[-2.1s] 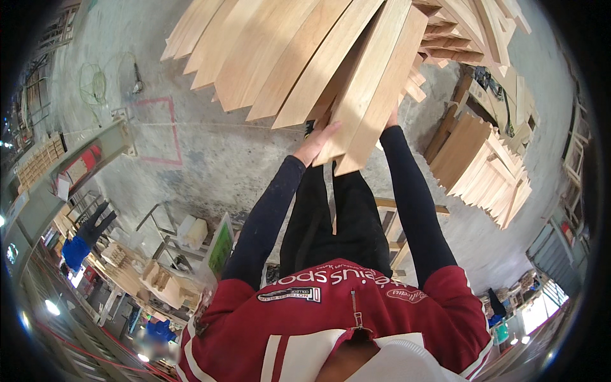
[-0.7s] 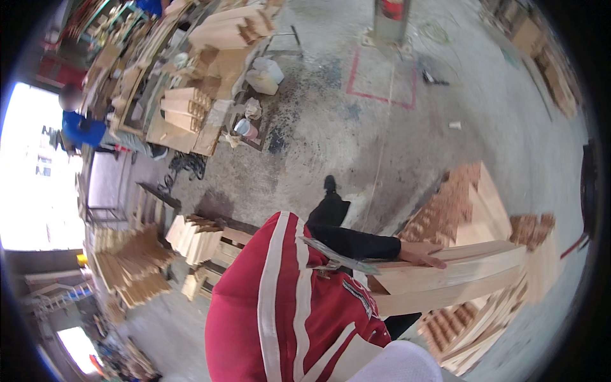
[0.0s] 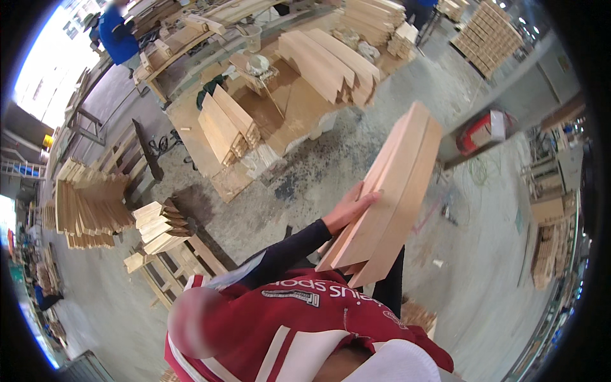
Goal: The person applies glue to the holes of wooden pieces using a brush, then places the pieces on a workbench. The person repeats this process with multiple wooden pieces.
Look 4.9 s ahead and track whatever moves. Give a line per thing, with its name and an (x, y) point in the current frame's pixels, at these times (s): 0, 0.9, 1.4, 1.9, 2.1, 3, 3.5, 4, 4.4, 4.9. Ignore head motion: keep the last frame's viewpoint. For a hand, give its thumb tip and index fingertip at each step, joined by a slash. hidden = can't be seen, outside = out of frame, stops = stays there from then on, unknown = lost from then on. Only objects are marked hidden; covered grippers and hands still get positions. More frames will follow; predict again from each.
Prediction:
bundle of wooden pieces: (390, 196) (328, 49) (327, 49) hidden hidden hidden hidden hidden hidden hidden
drilled wooden piece: hidden hidden hidden (320, 50) (317, 50) (229, 103) (227, 99) (208, 120) (211, 113) (209, 118)
drilled wooden piece: hidden hidden hidden hidden hidden (235, 94) (233, 91) (207, 111) (213, 103) (210, 107)
left hand: (377, 194)/(368, 184) (335, 48)/(334, 53) (338, 58)/(331, 62) (335, 59)/(330, 64) (327, 55)/(321, 63) (240, 84)/(228, 79) (228, 86)/(227, 91) (195, 111)/(195, 116) (201, 102)/(202, 109) (196, 105)/(199, 111)

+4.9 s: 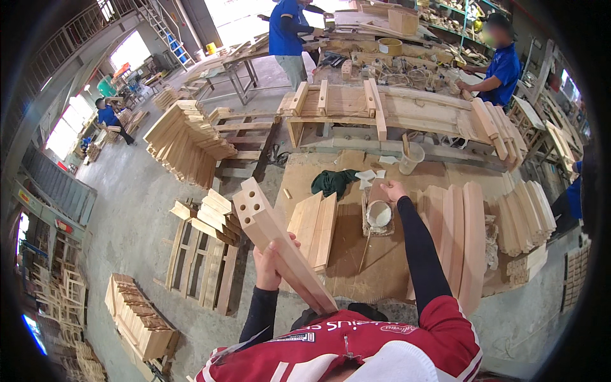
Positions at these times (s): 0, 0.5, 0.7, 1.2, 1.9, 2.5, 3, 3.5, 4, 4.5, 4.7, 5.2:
drilled wooden piece: (278, 254) (276, 256) (279, 254) (276, 255) (286, 252) (289, 248) (289, 250) (309, 244) (331, 243) (333, 248) stops
drilled wooden piece: (288, 244) (288, 247) (291, 245) (288, 247) (298, 243) (301, 240) (301, 242) (322, 241) (345, 240) (350, 242) stops
thin wooden glue brush: (365, 251) (365, 251) (365, 251) (365, 251) (365, 251) (408, 225) (400, 223) (403, 224) (392, 186) (389, 194) (390, 209) (396, 218)
left hand: (272, 241)/(283, 231) (270, 245)/(282, 235) (272, 245)/(284, 234) (273, 245)/(283, 235) (281, 237)/(291, 229) (291, 239)/(298, 227) (293, 241)/(299, 229) (315, 238)/(320, 229) (343, 246)/(344, 236) (346, 251)/(346, 239) stops
right hand: (378, 184)/(383, 184) (379, 185)/(383, 187) (381, 186)/(386, 187) (381, 261)/(383, 250) (371, 272)/(366, 263) (409, 224)/(407, 223) (397, 220)/(396, 219) (405, 221)/(403, 221) (412, 182)/(407, 184) (400, 191)/(397, 192) (403, 205)/(402, 206) (409, 211)/(408, 216)

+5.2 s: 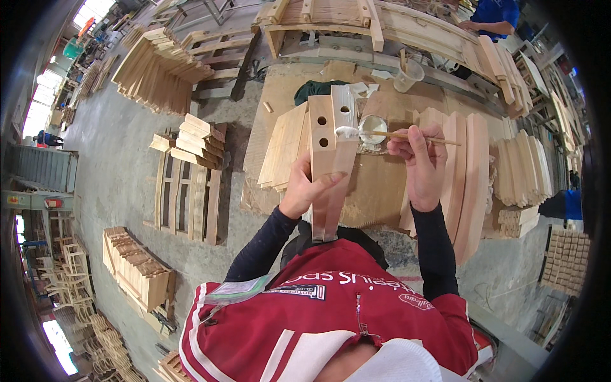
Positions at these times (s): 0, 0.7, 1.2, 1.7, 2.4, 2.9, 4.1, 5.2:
drilled wooden piece: (322, 167) (322, 169) (328, 164) (326, 161) (329, 161) (305, 146) (293, 149) (288, 168)
drilled wooden piece: (342, 160) (343, 163) (349, 160) (348, 157) (351, 158) (324, 138) (315, 139) (307, 162)
thin wooden glue brush: (399, 137) (414, 101) (430, 110) (428, 94) (428, 60) (357, 147) (385, 161) (392, 140)
left hand: (337, 173)/(338, 159) (339, 179)/(338, 158) (349, 171)/(340, 147) (350, 167)/(341, 145) (352, 169)/(344, 146) (315, 138)/(324, 127) (318, 158)/(320, 131) (310, 170)/(311, 151)
right hand: (415, 130)/(412, 136) (430, 96)/(424, 103) (408, 111)/(412, 114) (409, 91)/(413, 97) (409, 58)/(414, 66) (360, 150)/(351, 156) (379, 164)/(378, 142) (396, 139)/(392, 137)

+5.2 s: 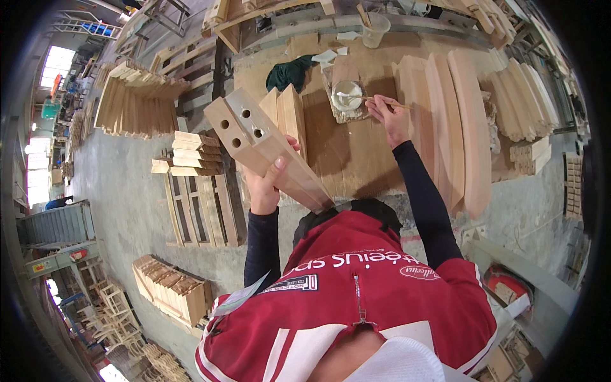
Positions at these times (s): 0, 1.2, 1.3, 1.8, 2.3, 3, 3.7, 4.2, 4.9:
drilled wooden piece: (263, 162) (299, 147) (304, 149) (309, 149) (310, 146) (314, 155) (308, 145) (307, 145) (280, 143)
drilled wooden piece: (280, 151) (316, 146) (320, 148) (326, 149) (328, 146) (333, 155) (324, 144) (323, 143) (291, 139)
thin wooden glue brush: (374, 100) (352, 68) (346, 70) (348, 72) (366, 110) (361, 78) (352, 73) (323, 53) (319, 33)
left hand: (283, 159)/(283, 138) (319, 154)/(314, 128) (322, 157)/(317, 130) (330, 160)/(322, 130) (335, 161)/(322, 123) (339, 166)/(324, 127) (335, 150)/(317, 117) (333, 146)/(315, 117) (293, 130)/(287, 111)
right hand: (379, 98)/(375, 97) (374, 57)/(370, 61) (364, 58)/(361, 62) (363, 67)/(364, 65) (382, 100)/(388, 103) (374, 70)/(380, 75) (324, 91)/(330, 84) (296, 80)/(304, 72) (307, 35)/(310, 37)

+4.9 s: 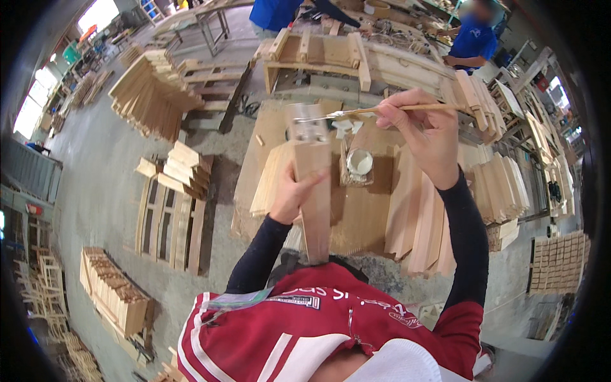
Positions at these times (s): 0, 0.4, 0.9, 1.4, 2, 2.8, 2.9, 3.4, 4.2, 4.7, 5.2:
drilled wooden piece: (305, 181) (274, 171) (313, 124) (287, 52) (296, 50) stops
drilled wooden piece: (321, 180) (287, 163) (322, 130) (326, 51) (323, 57) stops
pair of drilled wooden pieces: (449, 220) (449, 220) (449, 220) (449, 220) (449, 220) (462, 198) (466, 198) (516, 224) (434, 175) (404, 164) (348, 177)
thin wooden glue brush: (393, 109) (340, 165) (340, 181) (325, 91) hidden hidden hidden hidden hidden hidden (389, 174)
left hand: (324, 173)/(318, 157) (238, 114)/(255, 114) (326, 152)/(322, 140) (296, 59)/(290, 61) (288, 80)/(288, 71) (347, 257)/(355, 240) (354, 255)/(360, 240) (437, 214)/(445, 185) (392, 203)/(371, 173) (378, 202)/(374, 173) (348, 200)/(344, 181)
right hand: (387, 107)/(385, 109) (337, 185)/(333, 174) (318, 174)/(336, 150) (321, 63)/(327, 65) (338, 75)/(341, 63) (439, 223)/(458, 216) (440, 225)/(456, 220) (460, 210)/(464, 192) (392, 173)/(405, 156) (375, 190)/(381, 166) (394, 172)/(386, 167)

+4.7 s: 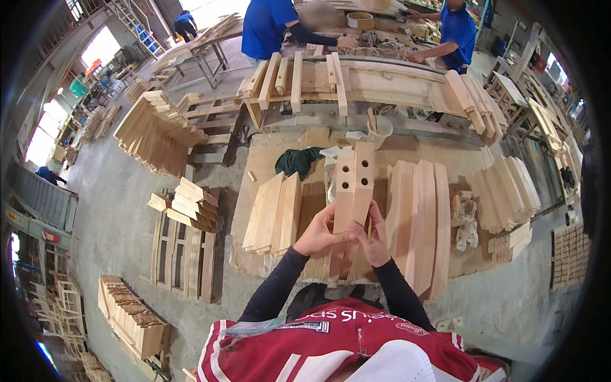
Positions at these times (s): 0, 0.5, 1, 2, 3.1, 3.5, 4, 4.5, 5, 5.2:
pair of drilled wooden pieces: (350, 208) (307, 220) (297, 224) (314, 226) (328, 231) (332, 230) (333, 229) stops
thin wooden glue brush: hidden (373, 201) (365, 203) (388, 187) (387, 199) (393, 210) (412, 177) (414, 185) (406, 168) (412, 154)
left hand: (354, 236)/(352, 204) (323, 236)/(321, 216) (314, 236)/(310, 219) (320, 234)/(321, 222) (333, 251)/(332, 227) (338, 250)/(336, 227) unknown
right hand: (349, 224)/(357, 197) (377, 199)/(370, 194) (359, 200)/(359, 200) (392, 180)/(387, 181) (396, 195)/(398, 197) (405, 203)/(408, 208) (406, 168)/(404, 173) (400, 180)/(409, 182) (385, 175)/(389, 174) (393, 158)/(397, 159)

